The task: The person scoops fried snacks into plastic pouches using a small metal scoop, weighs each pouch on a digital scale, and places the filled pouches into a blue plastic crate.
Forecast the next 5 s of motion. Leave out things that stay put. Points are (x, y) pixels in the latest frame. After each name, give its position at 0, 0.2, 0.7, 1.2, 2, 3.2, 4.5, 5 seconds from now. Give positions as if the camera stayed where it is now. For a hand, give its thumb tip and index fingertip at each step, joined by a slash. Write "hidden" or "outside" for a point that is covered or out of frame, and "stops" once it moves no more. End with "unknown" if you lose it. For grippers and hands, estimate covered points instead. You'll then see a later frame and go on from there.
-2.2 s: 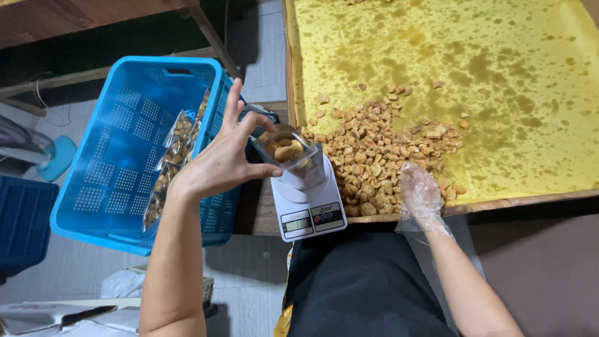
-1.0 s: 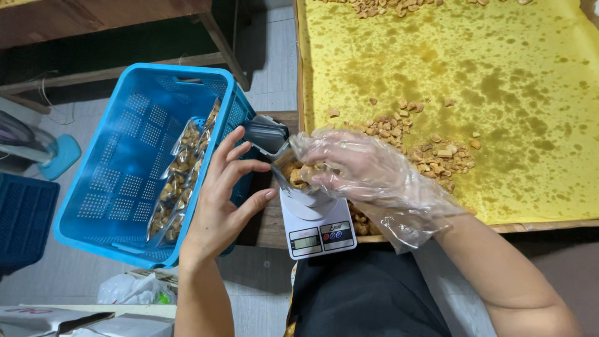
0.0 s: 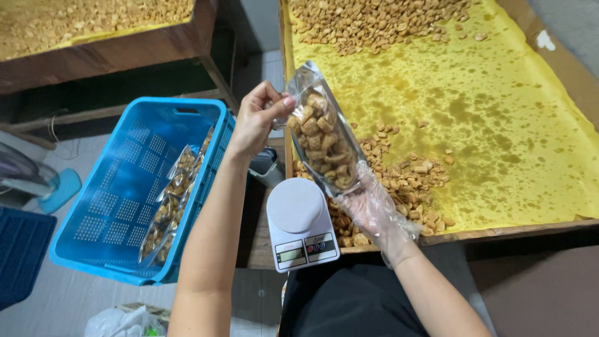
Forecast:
clear and silver snack pouch: (321, 133) (331, 134) (306, 143) (306, 150) (346, 157) (356, 158) (340, 273) (352, 271)
left hand: (290, 98)/(279, 105) (306, 119)/(295, 81) (319, 172)/(290, 139) (319, 176)/(289, 147) (349, 189)/(323, 147) (346, 130)/(338, 126) (329, 215)/(330, 202) (328, 225)/(325, 219)
right hand: (360, 169)/(345, 156) (368, 168)/(353, 156) (404, 179)/(398, 174) (366, 211)/(364, 208) (423, 113)/(422, 77) (370, 189)/(349, 183) (352, 213)/(341, 209) (366, 210)/(361, 206)

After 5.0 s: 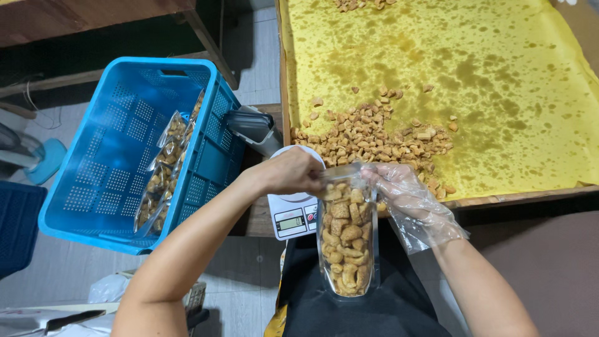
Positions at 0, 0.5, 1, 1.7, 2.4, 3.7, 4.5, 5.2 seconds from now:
clear and silver snack pouch: (346, 234) (336, 232) (182, 98) (194, 114) (177, 103) (184, 106) stops
clear and silver snack pouch: hidden hidden hidden hidden hidden (358, 125) (377, 153) (382, 124)
left hand: (322, 190)/(319, 184) (295, 181)/(286, 170) (136, 97)/(145, 64) (174, 114)/(173, 95) (184, 86)/(184, 83) (365, 155)/(360, 155) (367, 164)/(375, 160) (362, 156)/(358, 119)
right hand: (361, 174)/(356, 170) (341, 178)/(335, 180) (155, 54)/(148, 50) (181, 95)/(170, 92) (216, 61)/(210, 53) (376, 141)/(369, 137) (379, 159)/(375, 158) (384, 129)/(390, 121)

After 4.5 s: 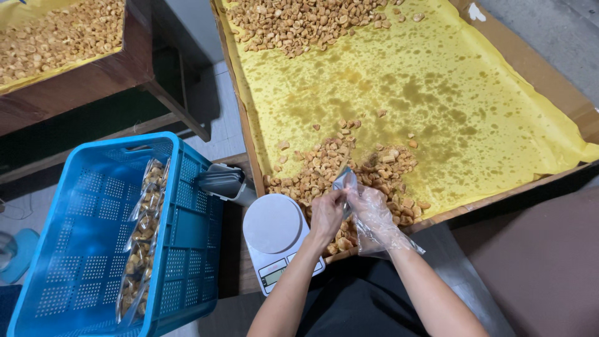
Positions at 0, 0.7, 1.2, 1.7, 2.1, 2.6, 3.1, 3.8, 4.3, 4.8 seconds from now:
clear and silver snack pouch: (345, 185) (343, 161) (342, 172) (339, 176) (338, 181) (347, 174) (346, 170) (283, 163) (262, 159) (244, 155)
left hand: (339, 198)/(345, 192) (331, 192)/(319, 160) (285, 180)/(288, 173) (288, 179)/(284, 170) (300, 173)/(295, 172) (298, 170)/(298, 179) (311, 171)/(311, 162) (264, 174)/(272, 145) (245, 172)/(248, 143) (223, 174)/(224, 151)
right hand: (349, 191)/(346, 191) (344, 166)/(349, 156) (369, 174)/(366, 160) (375, 175)/(369, 170) (365, 181)/(359, 184) (396, 175)/(396, 171) (347, 163)/(343, 162) (310, 252)/(300, 230) (346, 202)/(328, 196) (268, 208)/(258, 199)

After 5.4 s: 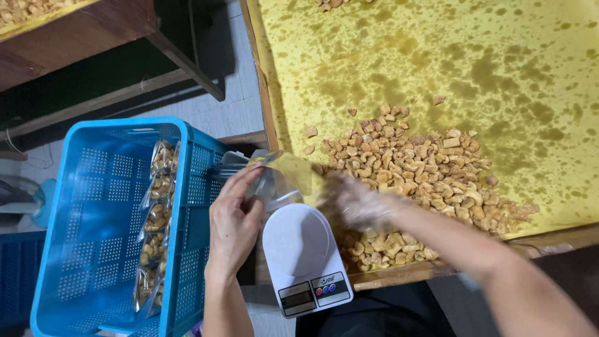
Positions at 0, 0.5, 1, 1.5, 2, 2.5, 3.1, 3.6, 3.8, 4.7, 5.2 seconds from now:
clear and silver snack pouch: (280, 180) (278, 186) (285, 185) (281, 191) (281, 195) (280, 186) (302, 194) (338, 187) (390, 187) (421, 181) (369, 184)
left hand: (253, 200)/(257, 170) (253, 207)/(259, 177) (259, 208)/(264, 177) (254, 213)/(261, 182) (256, 220)/(259, 189) (254, 211)/(257, 183) (274, 214)/(281, 185) (315, 203)/(327, 160) (382, 198)/(387, 161) (406, 179)/(411, 145) (351, 187)/(356, 154)
right hand: (328, 221)/(322, 215) (323, 270)/(315, 264) (372, 218)/(358, 205) (323, 266)/(312, 258) (317, 265)/(308, 259) (368, 207)/(365, 201) (393, 213)/(385, 181) (440, 168)/(443, 167) (493, 142)/(452, 136) (539, 120)/(518, 106) (434, 207)/(431, 180)

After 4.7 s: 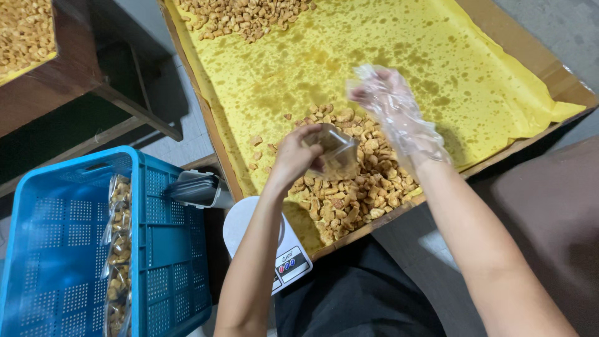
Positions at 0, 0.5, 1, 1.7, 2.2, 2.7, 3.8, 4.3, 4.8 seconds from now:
clear and silver snack pouch: (334, 153) (297, 166) (323, 154) (331, 154) (313, 164) (314, 167) (345, 154) (345, 153) (322, 162)
left hand: (320, 153)/(321, 128) (282, 170)/(282, 144) (307, 163)/(307, 130) (319, 152)/(325, 127) (299, 168)/(302, 143) (296, 174)/(300, 149) (337, 154)/(334, 129) (332, 157)/(338, 135) (304, 165)/(310, 141)
right hand: (381, 83)/(375, 80) (362, 180)/(357, 160) (355, 129)/(350, 123) (324, 102)/(311, 101) (413, 150)/(448, 134) (376, 164)/(380, 139) (356, 80)/(346, 92) (395, 101)/(400, 101) (369, 198)/(370, 187)

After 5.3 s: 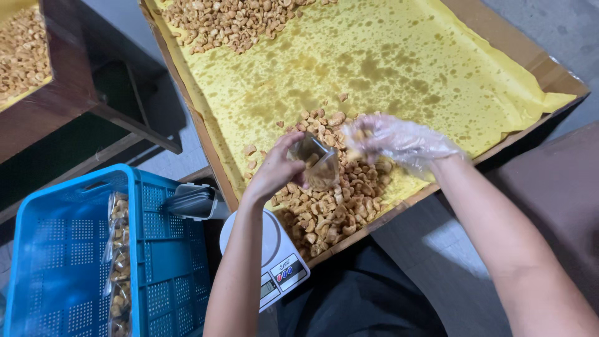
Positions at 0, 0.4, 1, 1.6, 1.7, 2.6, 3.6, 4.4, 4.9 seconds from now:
clear and silver snack pouch: (316, 161) (331, 156) (309, 157) (309, 164) (309, 163) (286, 177) (278, 181) (306, 179) (293, 185)
left hand: (301, 167)/(303, 135) (317, 153)/(315, 129) (293, 169)/(301, 138) (289, 170)/(299, 141) (292, 168)/(301, 139) (262, 182)/(273, 156) (256, 183)/(263, 156) (293, 177)/(300, 146) (273, 184)/(281, 158)
right hand: (350, 147)/(351, 144) (311, 144)/(295, 121) (361, 196)/(349, 183) (356, 183)/(351, 170) (345, 169)/(332, 156) (344, 176)/(342, 169) (320, 195)/(323, 190) (327, 176)/(318, 160) (341, 159)/(352, 173)

